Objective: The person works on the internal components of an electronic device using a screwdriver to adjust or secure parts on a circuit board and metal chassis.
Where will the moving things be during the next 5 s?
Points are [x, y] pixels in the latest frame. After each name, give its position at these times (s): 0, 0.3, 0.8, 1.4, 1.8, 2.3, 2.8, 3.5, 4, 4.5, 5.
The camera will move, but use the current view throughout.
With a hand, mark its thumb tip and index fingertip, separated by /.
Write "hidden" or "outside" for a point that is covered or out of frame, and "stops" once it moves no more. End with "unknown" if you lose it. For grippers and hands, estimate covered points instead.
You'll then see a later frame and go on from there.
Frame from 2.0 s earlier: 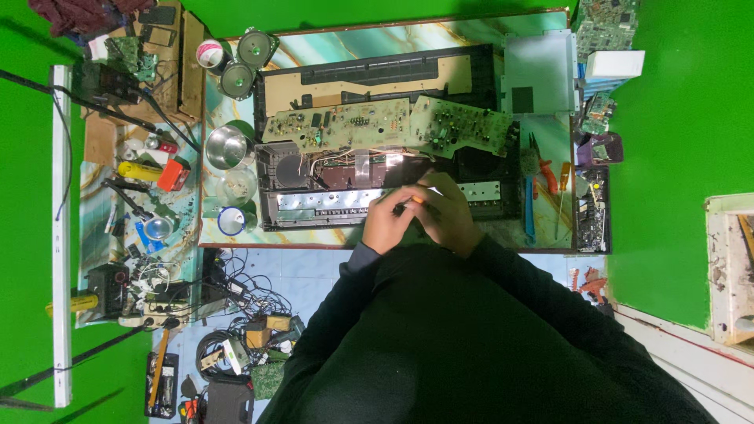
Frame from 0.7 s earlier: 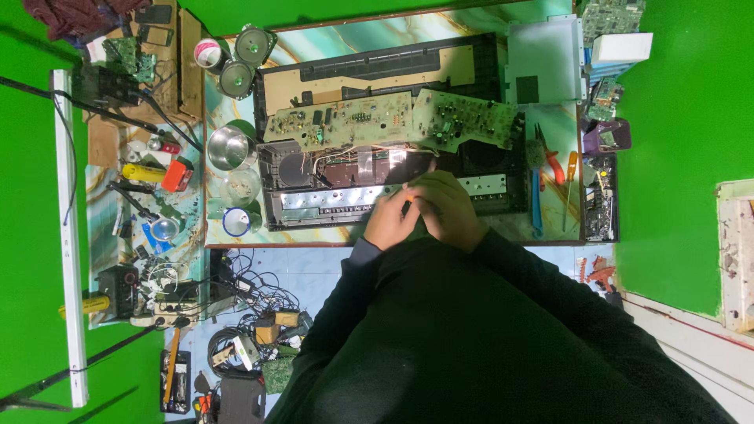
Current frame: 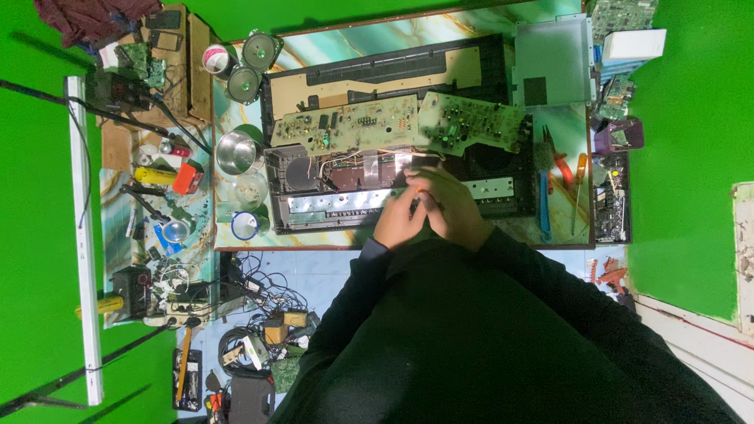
orange and black screwdriver: [419, 193] [418, 189] [420, 193] [416, 200] [420, 195] [413, 180] [405, 190] [375, 132] [361, 131] [366, 127] [377, 125]
left hand: [423, 202]/[423, 189] [422, 198]/[424, 194] [422, 203]/[426, 198] [422, 208]/[421, 207] [424, 202]/[427, 203] [424, 195]/[426, 195] [423, 197]/[424, 201] [407, 188]/[412, 188] [391, 189]/[399, 195] [386, 181]/[399, 191] [378, 166]/[415, 173]
right hand: [419, 196]/[413, 181] [421, 194]/[414, 178] [418, 201]/[415, 182] [411, 204]/[408, 184] [417, 198]/[413, 175] [428, 209]/[432, 191] [427, 201]/[431, 194] [427, 199]/[425, 193] [423, 198]/[427, 195] [424, 200]/[427, 197] [409, 209]/[411, 202]

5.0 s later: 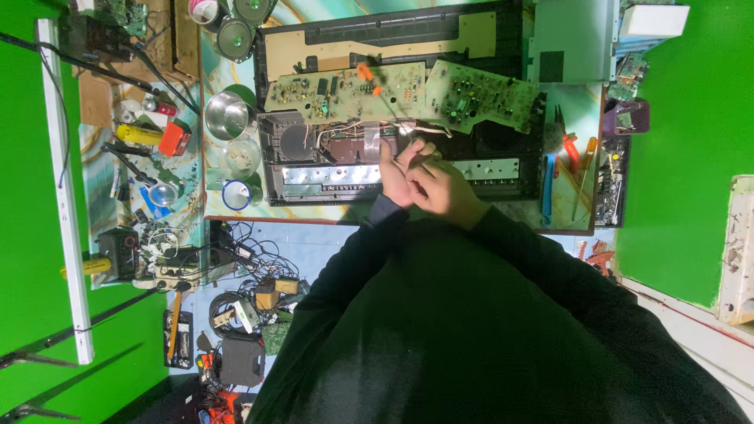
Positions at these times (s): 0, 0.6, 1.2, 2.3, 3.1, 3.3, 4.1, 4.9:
orange and black screwdriver: [379, 92] [379, 91] [382, 93] [179, 231] [72, 333] [46, 317] outside [58, 63]
left hand: [379, 138]/[418, 147] [379, 136]/[412, 155] [383, 137]/[413, 156] [225, 264]/[253, 278] [122, 335]/[137, 330] [96, 318]/[110, 312] [23, 191]/[37, 199] [97, 131]/[101, 149]
right hand: [411, 186]/[413, 179] [413, 191]/[411, 181] [415, 188]/[413, 177] [264, 308]/[249, 302] [137, 353]/[132, 350] [111, 329]/[106, 327] [32, 228]/[22, 217] [60, 174]/[59, 165]

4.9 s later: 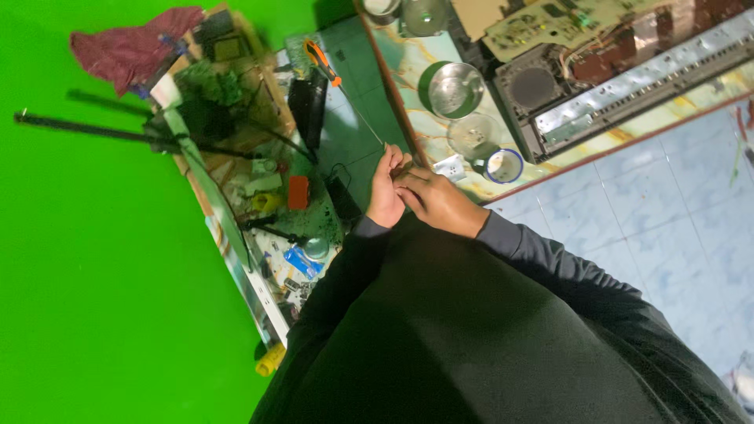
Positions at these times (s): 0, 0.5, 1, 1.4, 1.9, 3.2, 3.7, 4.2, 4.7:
orange and black screwdriver: [339, 86] [420, 8] outside outside outside [544, 119] [538, 291] [567, 378] [733, 356]
left hand: [389, 145]/[393, 165] [434, 87]/[439, 105] [448, 55]/[449, 75] [462, 69]/[464, 73] [474, 29]/[461, 53] [475, 88]/[478, 100] [486, 248]/[480, 252] [536, 306]/[528, 307] [664, 282]/[651, 285]
right hand: [402, 194]/[398, 185] [436, 116]/[439, 104] [446, 75]/[453, 69] [469, 67]/[476, 66] [468, 63]/[480, 59] [484, 79]/[488, 84] [497, 264]/[497, 270] [543, 328]/[546, 326] [697, 306]/[695, 303]

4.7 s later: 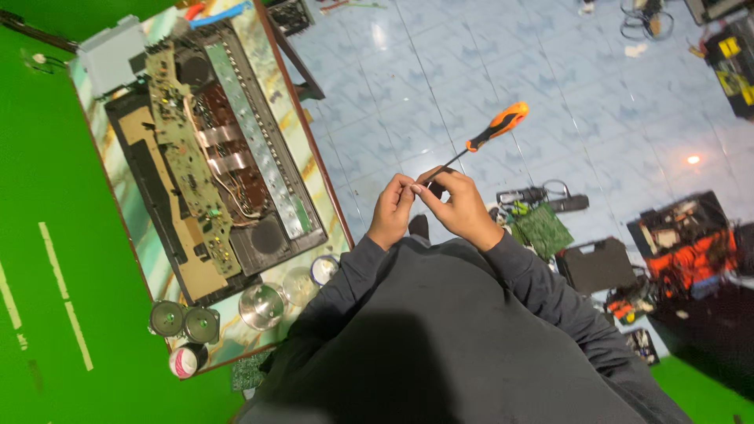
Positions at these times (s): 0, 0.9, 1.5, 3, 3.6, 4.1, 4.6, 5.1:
orange and black screwdriver: [469, 147] [380, 12] [286, 9] [229, 33] [223, 35] [226, 43] [231, 82] [208, 76]
left hand: [410, 187]/[415, 191] [338, 79]/[332, 67] [260, 89]/[250, 82] [237, 93]/[230, 97] [247, 98]/[240, 104] [241, 95]/[236, 100] [228, 98]/[224, 100] [190, 56]/[180, 65]
right hand: [417, 189]/[418, 185] [346, 58]/[342, 57] [251, 65]/[246, 64] [237, 80]/[234, 81] [233, 83]/[230, 84] [237, 89]/[232, 87] [235, 91]/[234, 91] [228, 90]/[227, 89]

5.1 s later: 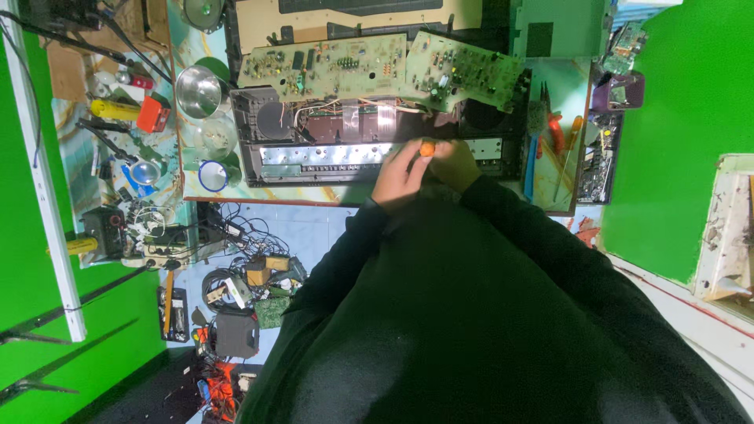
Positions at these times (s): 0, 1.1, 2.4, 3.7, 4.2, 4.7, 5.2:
left hand: [427, 158]/[427, 139] [410, 152]/[415, 141] [422, 159]/[420, 149] [427, 162]/[426, 150] [434, 162]/[432, 147] stops
right hand: [424, 152]/[427, 150] [447, 147]/[438, 129] [419, 164]/[410, 144] [428, 167]/[421, 150] [428, 166]/[430, 147] stops

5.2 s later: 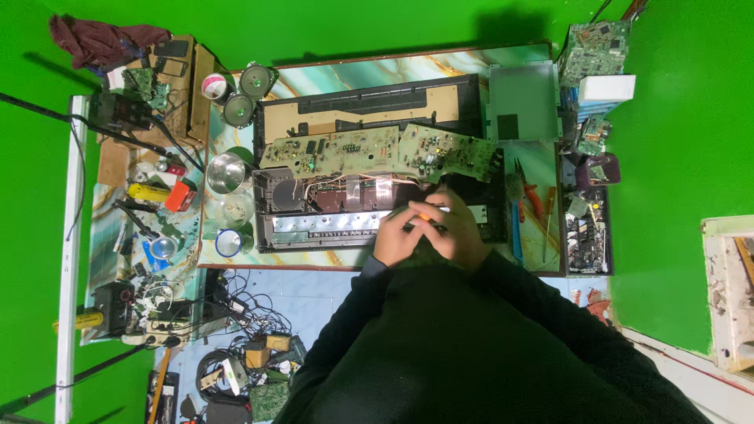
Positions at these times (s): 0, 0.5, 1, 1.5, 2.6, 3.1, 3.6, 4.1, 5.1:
orange and black screwdriver: [424, 217] [421, 212] [422, 218] [420, 213] [426, 215] [424, 214] [428, 210] [417, 211] [378, 196]
left hand: [423, 222]/[420, 210] [422, 221]/[422, 206] [423, 221]/[419, 206] [425, 220]/[422, 210] [425, 221]/[423, 205] [424, 223]/[423, 211] [425, 220]/[422, 205] [423, 219]/[421, 220] [408, 209]/[406, 215]
right hand: [416, 222]/[415, 203] [421, 215]/[419, 202] [417, 222]/[415, 205] [423, 218]/[418, 203] [418, 220]/[421, 191] [424, 222]/[419, 205] [423, 214]/[420, 199] [434, 211]/[427, 183] [421, 219]/[423, 215]

